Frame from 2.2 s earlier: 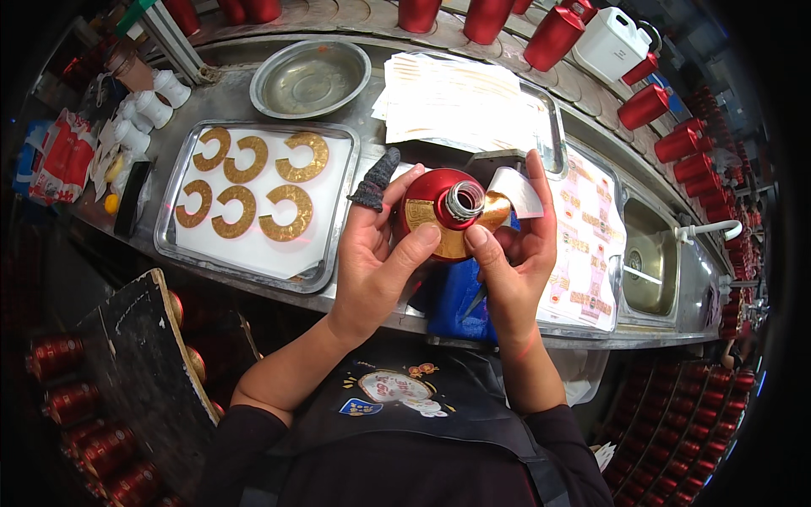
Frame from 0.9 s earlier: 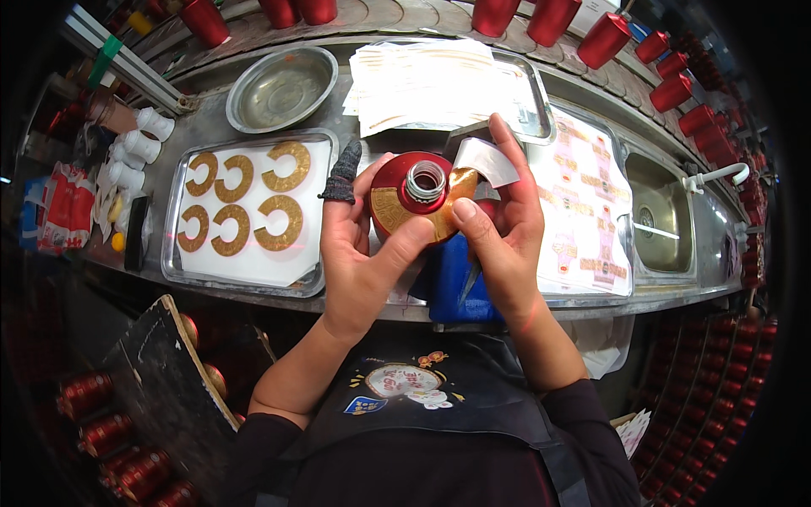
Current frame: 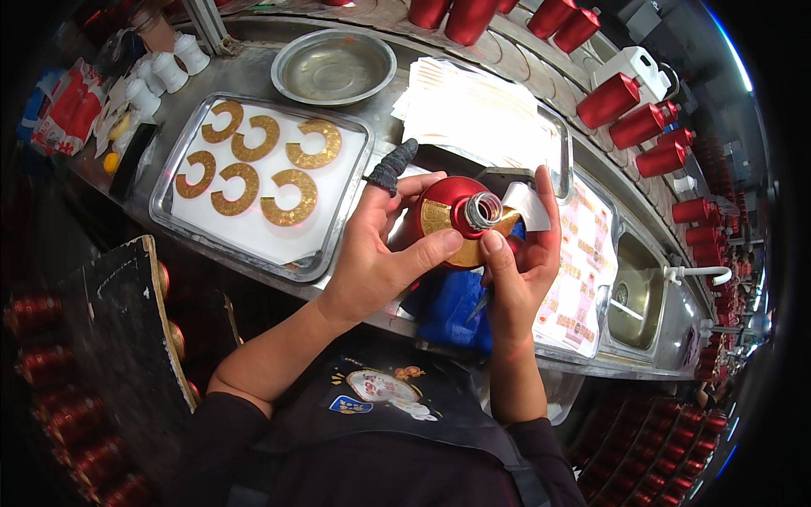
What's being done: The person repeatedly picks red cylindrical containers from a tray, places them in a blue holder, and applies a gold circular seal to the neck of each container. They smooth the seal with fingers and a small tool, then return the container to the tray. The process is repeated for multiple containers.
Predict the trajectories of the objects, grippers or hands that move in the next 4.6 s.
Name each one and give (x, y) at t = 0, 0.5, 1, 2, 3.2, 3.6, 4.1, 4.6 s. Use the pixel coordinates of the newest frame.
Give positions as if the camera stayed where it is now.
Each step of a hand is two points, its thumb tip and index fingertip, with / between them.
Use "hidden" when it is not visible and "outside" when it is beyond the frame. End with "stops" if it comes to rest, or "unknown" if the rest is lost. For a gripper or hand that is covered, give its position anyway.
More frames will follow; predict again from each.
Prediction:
red metal bottle: (456, 222) (456, 223) (462, 219) (442, 206) (432, 225) (436, 227) (433, 227) (430, 225)
gold ring-shaped seal: (464, 250) (457, 245) (459, 237) (436, 221) (430, 242) (438, 245) (435, 247) (429, 244)
white backing paper piece: (527, 205) (531, 207) (531, 205) (510, 190) hidden hidden hidden hidden
left hand: (456, 240)/(435, 181) (447, 229)/(426, 172) (437, 211)/(433, 194) (451, 275)/(432, 252) (433, 286)/(447, 175) (451, 259)/(451, 179) (454, 257)/(452, 180) (449, 250)/(450, 179)
right hand: (482, 235)/(537, 173) (472, 241)/(545, 178) (472, 236)/(546, 174) (483, 208)/(523, 155) (470, 221)/(509, 152) (480, 225)/(501, 173) (464, 238)/(464, 198) (450, 237)/(460, 201)

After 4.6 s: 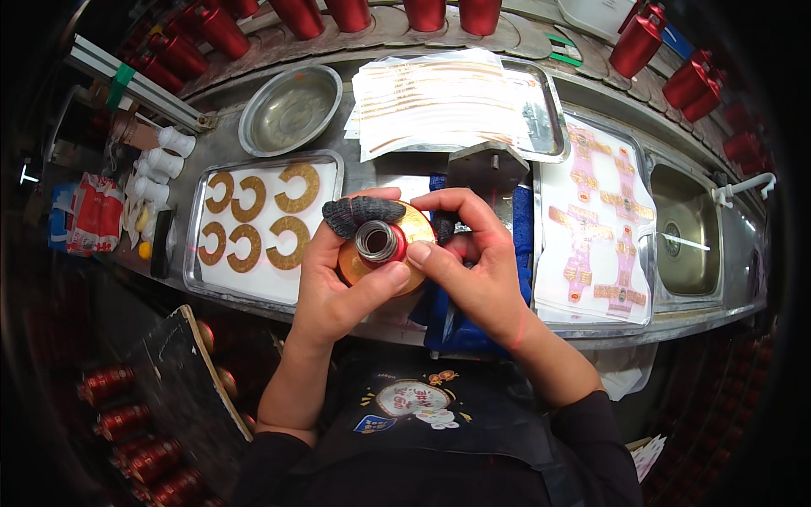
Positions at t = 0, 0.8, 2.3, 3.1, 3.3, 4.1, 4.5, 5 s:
red metal bottle: (384, 247) (383, 245) (395, 252) (396, 248) (397, 249) (413, 242) (412, 249) (412, 250)
gold ring-shaped seal: (388, 266) (384, 263) (399, 275) (392, 271) (407, 271) (421, 264) (409, 271) (403, 270)
dark blue scraper: (452, 317) (458, 313) (470, 216) (436, 254) (435, 293) (404, 318) (424, 290) (424, 290)
left hand: (401, 270)/(390, 194) (400, 266)/(391, 194) (413, 302)/(392, 213) (416, 299)/(394, 206) (416, 296)/(392, 205) (452, 270)/(385, 222) (435, 289)/(394, 213) (446, 294)/(395, 212)
right hand: (413, 251)/(419, 208) (415, 247)/(416, 205) (453, 219)/(461, 189) (458, 296)/(446, 291) (452, 302)/(444, 300) (433, 316)/(414, 319) (437, 301)/(429, 302) (440, 302)/(425, 298)

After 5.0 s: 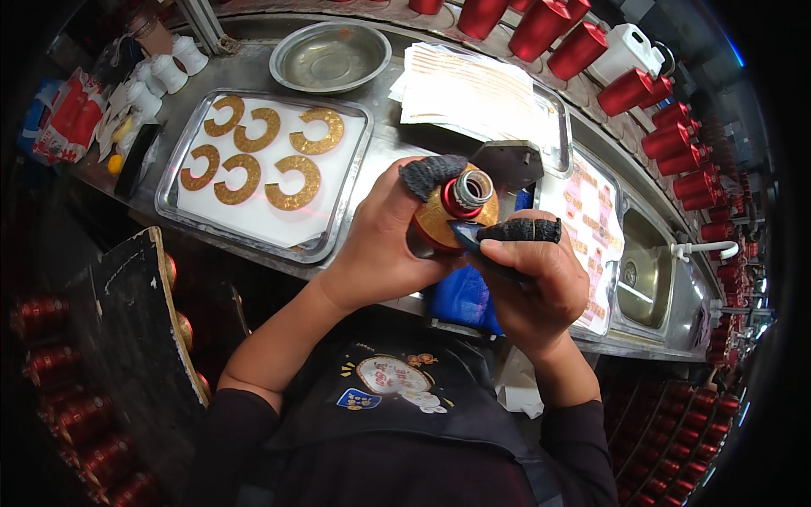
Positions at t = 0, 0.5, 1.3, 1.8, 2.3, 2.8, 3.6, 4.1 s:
red metal bottle: (454, 209) (444, 200) (431, 202) (430, 216) (422, 213) (425, 223) (441, 237) (444, 233)
gold ring-shaped seal: (440, 226) (433, 218) (425, 222) (424, 241) (408, 238) (420, 247) (440, 267) (445, 263)
dark blue scraper: (476, 241) (474, 239) (430, 283) (505, 196) (498, 151) (497, 185) (465, 149) (464, 153)
left hand: (470, 258)/(452, 169) (466, 258)/(444, 164) (457, 241)/(420, 180) (447, 261)/(431, 180) (412, 286)/(419, 157) (432, 277)/(433, 176) (440, 292)/(437, 182) (443, 287)/(449, 182)
right hand: (480, 258)/(487, 244) (476, 259)/(485, 241) (455, 284)/(459, 281) (491, 186)/(503, 169) (486, 154)/(498, 137) (480, 186)/(491, 166) (441, 159)/(440, 136) (451, 150)/(456, 131)

